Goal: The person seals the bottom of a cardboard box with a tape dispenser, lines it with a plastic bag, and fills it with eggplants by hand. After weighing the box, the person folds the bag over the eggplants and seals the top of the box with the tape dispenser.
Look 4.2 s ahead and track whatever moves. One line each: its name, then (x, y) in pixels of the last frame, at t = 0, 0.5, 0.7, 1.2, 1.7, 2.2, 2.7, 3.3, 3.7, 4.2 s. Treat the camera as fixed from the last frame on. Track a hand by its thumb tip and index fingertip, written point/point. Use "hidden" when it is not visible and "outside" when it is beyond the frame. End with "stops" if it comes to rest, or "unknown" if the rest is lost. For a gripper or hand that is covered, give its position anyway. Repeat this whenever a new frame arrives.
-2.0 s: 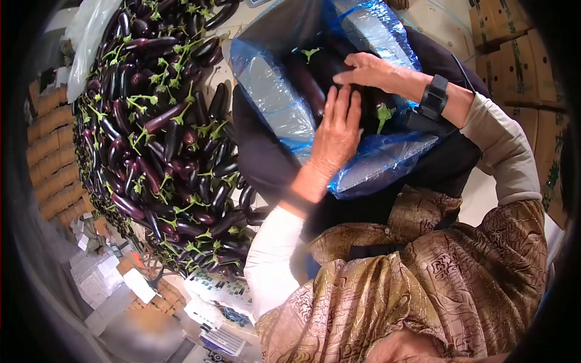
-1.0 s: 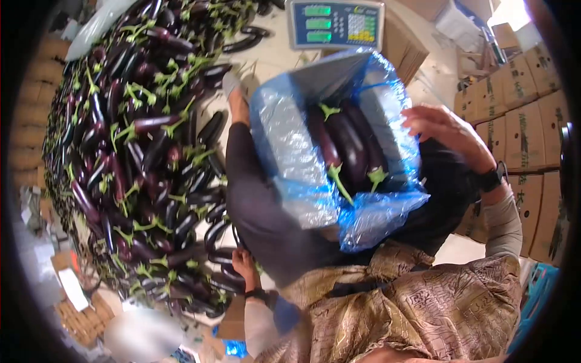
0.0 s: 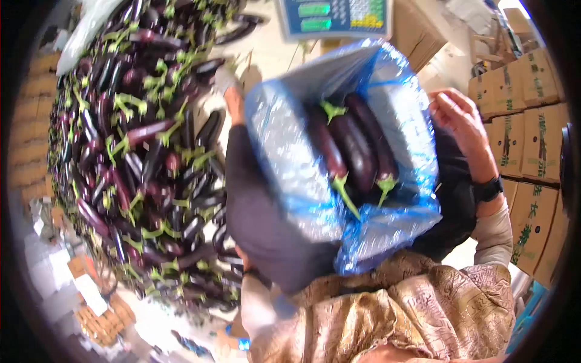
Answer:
short dark eggplant: (237, 257) (238, 252) (240, 259) (258, 247) (258, 247) (258, 247) hidden hidden hidden hidden
plump dark eggplant: (211, 199) (211, 199) (211, 199) (211, 199) (211, 199) (211, 199) (212, 197) (226, 190) (347, 163) (348, 150)
slim curved dark eggplant: (374, 136) (374, 136) (374, 136) (374, 136) (374, 136) (374, 136) (374, 136) (374, 136) (374, 140) (366, 128)
left hand: (271, 207)/(265, 208) (247, 257)/(235, 254) (247, 265)/(235, 258) (252, 260)/(252, 250) (230, 227)/(229, 223) (214, 223)/(206, 221) (201, 196)/(200, 198) (214, 214)/(192, 178) (363, 186)/(331, 139) (362, 172)/(329, 131)
right hand: (443, 96)/(433, 97) (443, 92)/(437, 88) (443, 90)/(436, 88) (432, 100)/(424, 100) (435, 107)/(428, 107) (436, 108)/(432, 108) (423, 110)/(419, 112) (437, 110)/(427, 106) (397, 200)/(394, 196) (381, 198)/(374, 196)

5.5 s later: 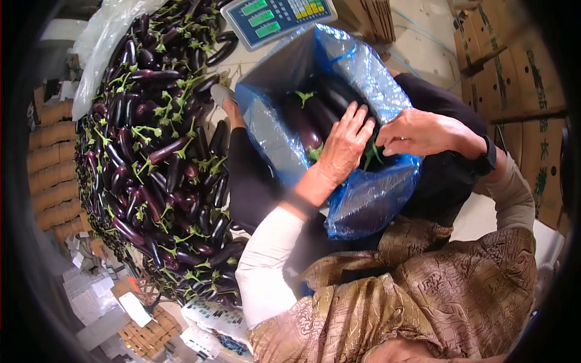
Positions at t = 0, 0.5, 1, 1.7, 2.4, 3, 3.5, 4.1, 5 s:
plump dark eggplant: (342, 100) (340, 99) (343, 104) (343, 104) (343, 104) (343, 104) (343, 104) (334, 107) (256, 216)
left hand: (359, 141)/(371, 121) (352, 150)/(357, 121) (343, 179)/(336, 172) (329, 173)/(328, 171) (336, 174)/(332, 176) (314, 179)/(310, 177) (309, 184)/(306, 181) (316, 184)/(310, 183) (262, 257)/(230, 235)
right hand: (390, 150)/(383, 145) (377, 66)/(373, 69) (385, 47)/(381, 51) (379, 70)/(381, 65) (390, 80)/(381, 72) (383, 67)/(383, 64) (374, 141)/(359, 137) (361, 148)/(348, 145) (224, 183)/(228, 173)

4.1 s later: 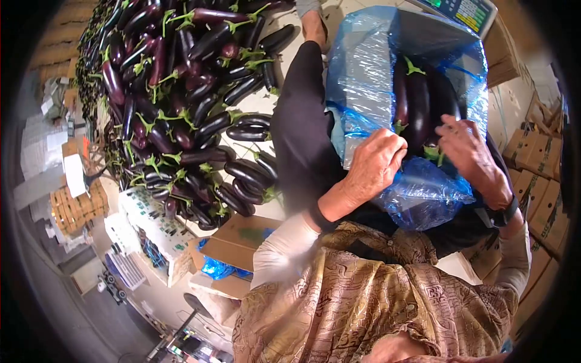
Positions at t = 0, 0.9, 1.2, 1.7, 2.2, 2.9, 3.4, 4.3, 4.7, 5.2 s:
plump dark eggplant: (445, 102) (327, 139) (237, 160) (256, 160) (256, 160) (256, 160) hidden hidden hidden hidden
long purple eggplant: (204, 156) (204, 156) (204, 156) (204, 156) (208, 156) (212, 141) (304, 112) (451, 122) (447, 126) (447, 129)
left hand: (402, 151)/(403, 146) (310, 193)/(283, 143) (238, 170)/(240, 165) (231, 157)/(221, 155) (188, 147)/(176, 159) (177, 154)/(170, 147) (197, 99)/(193, 67) (462, 111)/(456, 102) (457, 111)/(456, 107) (464, 127)/(448, 87)
right hand: (453, 151)/(446, 141) (378, 81)/(361, 73) (441, 96)/(444, 75) (443, 129)/(443, 115) (449, 133)/(443, 120) (446, 123)/(438, 112) (434, 116)/(386, 110) (448, 173)/(473, 125) (464, 176)/(453, 157) (451, 180)/(466, 144)

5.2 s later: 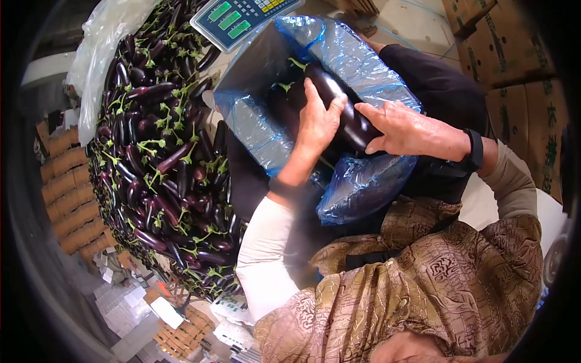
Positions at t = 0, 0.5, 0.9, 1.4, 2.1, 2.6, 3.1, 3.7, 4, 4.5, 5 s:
long purple eggplant: (341, 107) (341, 105) (339, 101) (338, 100) (295, 89) (294, 101) (327, 94) (330, 93) (332, 96) (334, 97) (339, 102)
left hand: (344, 95)/(308, 78) (357, 128)/(339, 90) (358, 140)/(345, 94) (361, 132)/(367, 119) (310, 103)/(278, 67) (250, 69)/(244, 73) (304, 55)/(284, 66) (358, 130)/(361, 116) (361, 138)/(367, 130) (363, 144)/(374, 134) (371, 155)/(373, 150)
right hand: (374, 150)/(361, 104) (377, 136)/(366, 108) (376, 139)/(359, 106) (374, 101)/(369, 99) (388, 130)/(376, 120) (357, 156)/(357, 116) (374, 148)/(369, 122) (401, 127)/(388, 123) (418, 150)/(395, 145) (411, 164)/(403, 158) (409, 170)/(402, 163)

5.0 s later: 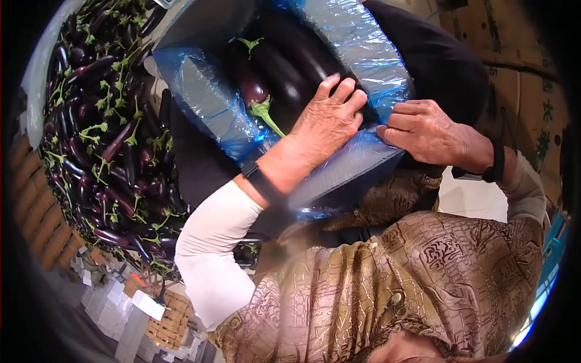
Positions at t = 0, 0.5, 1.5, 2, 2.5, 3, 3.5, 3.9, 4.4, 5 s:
blue plastic bag: (295, 100) (295, 100) (295, 100) (295, 100) (295, 100) (295, 100) (291, 84) (246, 65) (294, 93) (302, 88)
long purple eggplant: (309, 56) (305, 53) (288, 49) (288, 49) (288, 49) (288, 49) (288, 49) (288, 49) hidden hidden
slender reddish-purple eggplant: (251, 83) (251, 83) (255, 98) (252, 88) (224, 88) (224, 88) (224, 88) (224, 88) hidden hidden
left hand: (349, 122)/(352, 116) (352, 125)/(361, 112) (309, 173)/(303, 169) (314, 142)/(311, 145) (282, 134)/(284, 124) (139, 109)/(146, 98) (177, 67)/(192, 68) (108, 63)/(122, 60) (264, 160)/(266, 152) (180, 116)/(180, 111)
right hand: (400, 144)/(392, 136) (400, 140)/(389, 132) (306, 97)/(254, 63) (304, 101)/(259, 69) outside outside outside outside (398, 5)/(395, 3) outside

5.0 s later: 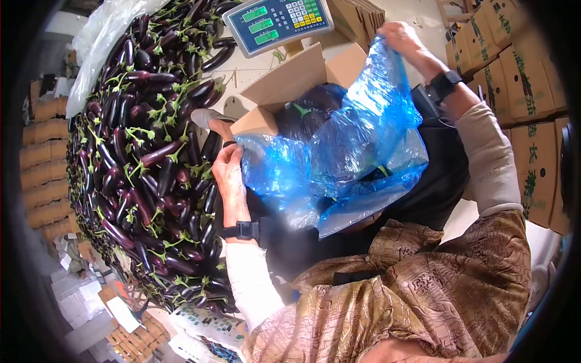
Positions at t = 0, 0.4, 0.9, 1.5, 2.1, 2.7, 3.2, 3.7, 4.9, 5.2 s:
blue plastic bag: (338, 150) (341, 156) (349, 170) (360, 180) (338, 171) (331, 160) (332, 163) (330, 149) (327, 154) (326, 143)
left hand: (239, 148)/(238, 145) (262, 179)/(263, 180) (285, 227)/(274, 210) (326, 235)/(314, 216) (281, 187)/(283, 172) (316, 170)/(321, 168) (324, 199)/(324, 191) (351, 207)/(343, 160) (294, 188)/(299, 184) (350, 170)/(353, 168)
right hand: (379, 33)/(380, 35) (427, 137)/(423, 130) (416, 175)/(413, 160) (428, 189)/(423, 194) (399, 138)/(381, 134) (360, 151)/(365, 134) (335, 144)/(329, 123) (345, 173)/(341, 169) (364, 183)/(364, 179) (369, 193)/(366, 191)

